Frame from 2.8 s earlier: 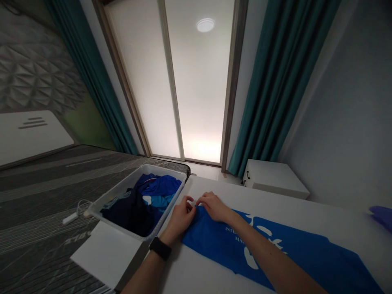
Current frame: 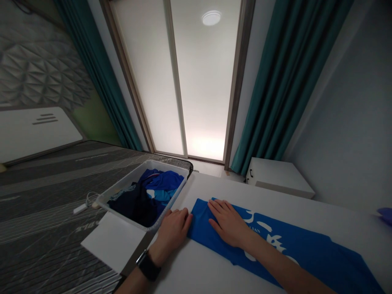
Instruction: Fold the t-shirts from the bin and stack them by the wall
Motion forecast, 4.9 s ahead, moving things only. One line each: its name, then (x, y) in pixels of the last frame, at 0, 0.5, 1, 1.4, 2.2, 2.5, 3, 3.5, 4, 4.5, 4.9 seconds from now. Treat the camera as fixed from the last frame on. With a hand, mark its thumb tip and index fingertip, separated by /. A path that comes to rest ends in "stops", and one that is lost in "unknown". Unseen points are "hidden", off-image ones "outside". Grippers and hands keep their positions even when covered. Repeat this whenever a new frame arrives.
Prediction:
left hand: (189, 214)/(187, 222) (188, 219)/(186, 226) (190, 218)/(184, 226) (186, 228)/(184, 234) (190, 226)/(196, 216) (224, 228)/(231, 210) (216, 221)/(215, 203) (213, 221)/(213, 201) (268, 256)/(272, 230) (275, 261)/(280, 234) (340, 272)/(341, 245)
right hand: (208, 221)/(207, 205) (206, 222)/(207, 202) (209, 242)/(207, 214) (217, 228)/(214, 210) (215, 244)/(214, 214) (227, 224)/(225, 207) (227, 223)/(230, 205) (239, 235)/(237, 213) (285, 255)/(284, 229) (296, 253)/(292, 230) (362, 250)/(342, 239)

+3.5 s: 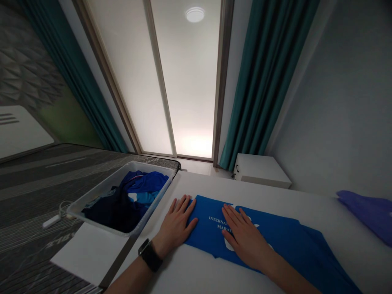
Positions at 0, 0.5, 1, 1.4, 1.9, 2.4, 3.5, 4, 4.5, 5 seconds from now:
left hand: (197, 220)/(197, 200) (247, 247)/(250, 222) (253, 250)/(258, 224) (306, 252)/(307, 228) (326, 261)/(313, 231) (327, 264)/(327, 241) (324, 255)/(321, 236) (310, 257)/(308, 229) (216, 229)/(219, 208) (208, 230)/(209, 208)
right hand: (222, 230)/(221, 209) (263, 243)/(262, 220) (271, 240)/(268, 219) (323, 230)/(309, 223) (315, 226)/(316, 235) (319, 229)/(318, 232) outside/(326, 264) (339, 292)/(337, 261) (243, 239)/(239, 218) (226, 231)/(228, 212)

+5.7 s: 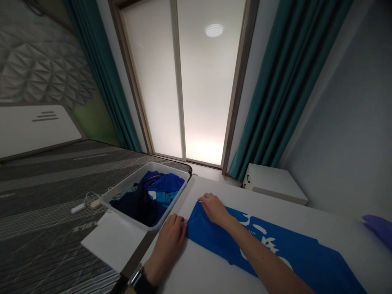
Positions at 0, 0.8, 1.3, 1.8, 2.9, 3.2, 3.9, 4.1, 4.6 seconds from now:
blue marathon t-shirt: (260, 243) (260, 242) (258, 243) (271, 251) (278, 256) (280, 257) (288, 259) (288, 258) (295, 263)
left hand: (184, 223)/(186, 225) (187, 226)/(187, 233) (193, 226)/(192, 220) (218, 233)/(223, 227) (272, 263)/(277, 264) (281, 272)/(284, 272) (220, 244)/(223, 233) (216, 243)/(220, 240) (244, 251)/(247, 256)
right hand: (204, 203)/(198, 202) (199, 205)/(196, 205) (204, 202)/(200, 202) (228, 203)/(225, 204) (270, 223)/(265, 221) (277, 229)/(272, 227) (258, 227)/(251, 223) (247, 224)/(241, 222) (260, 221)/(252, 220)

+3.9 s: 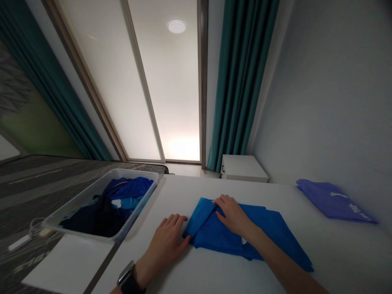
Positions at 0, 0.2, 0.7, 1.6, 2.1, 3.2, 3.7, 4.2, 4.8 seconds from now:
left hand: (186, 235)/(189, 224) (183, 235)/(187, 231) (208, 235)/(210, 238) (207, 195)/(206, 199) (204, 200)/(203, 202) (206, 237)/(208, 238) (203, 244)/(205, 236) (201, 224)/(206, 222) (206, 223)/(210, 207)
right hand: (220, 210)/(215, 208) (211, 210)/(206, 210) (222, 204)/(216, 205) (213, 197)/(215, 201) (217, 197)/(218, 198) (230, 236)/(223, 240) (218, 232)/(216, 238) (230, 221)/(223, 219) (234, 220)/(231, 206)

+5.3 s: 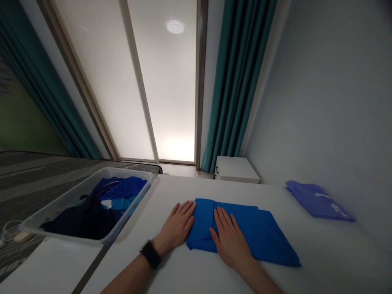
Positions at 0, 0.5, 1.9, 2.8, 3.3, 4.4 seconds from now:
blue marathon t-shirt: (240, 230) (237, 229) (227, 228) (216, 225) stops
left hand: (193, 218)/(197, 204) (201, 196)/(201, 199) (197, 218)/(199, 217) (196, 232)/(200, 228) (205, 216)/(205, 217) (197, 217)/(199, 215)
right hand: (209, 228)/(214, 211) (224, 226)/(228, 210) (232, 212)/(235, 201) (220, 199)/(216, 191) (230, 217)/(229, 217) (237, 225)/(229, 220)

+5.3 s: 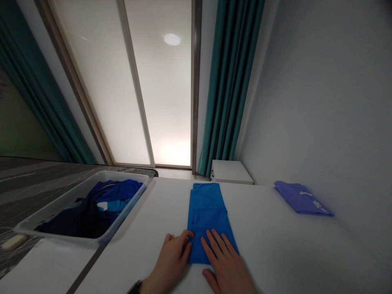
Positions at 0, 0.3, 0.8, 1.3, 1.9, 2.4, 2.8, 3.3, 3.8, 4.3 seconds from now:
blue marathon t-shirt: (208, 221) (209, 221) (209, 220) (209, 223) (209, 240) (210, 240) (208, 233) (208, 221) stops
left hand: (190, 242)/(195, 239) (190, 248)/(196, 245) (198, 264)/(210, 243) (192, 261)/(209, 252) (189, 273)/(195, 268) (192, 236)/(191, 242) (194, 238)/(193, 238) (195, 206)/(193, 200) (191, 208)/(189, 199) (191, 199)/(192, 199)
right hand: (208, 269)/(200, 240) (214, 266)/(203, 242) (237, 257)/(218, 243) (236, 264)/(218, 253) (234, 277)/(228, 268) (226, 253)/(225, 251) (224, 232)/(224, 237) (219, 202)/(218, 202) (219, 201)/(222, 196) (225, 202)/(223, 198)

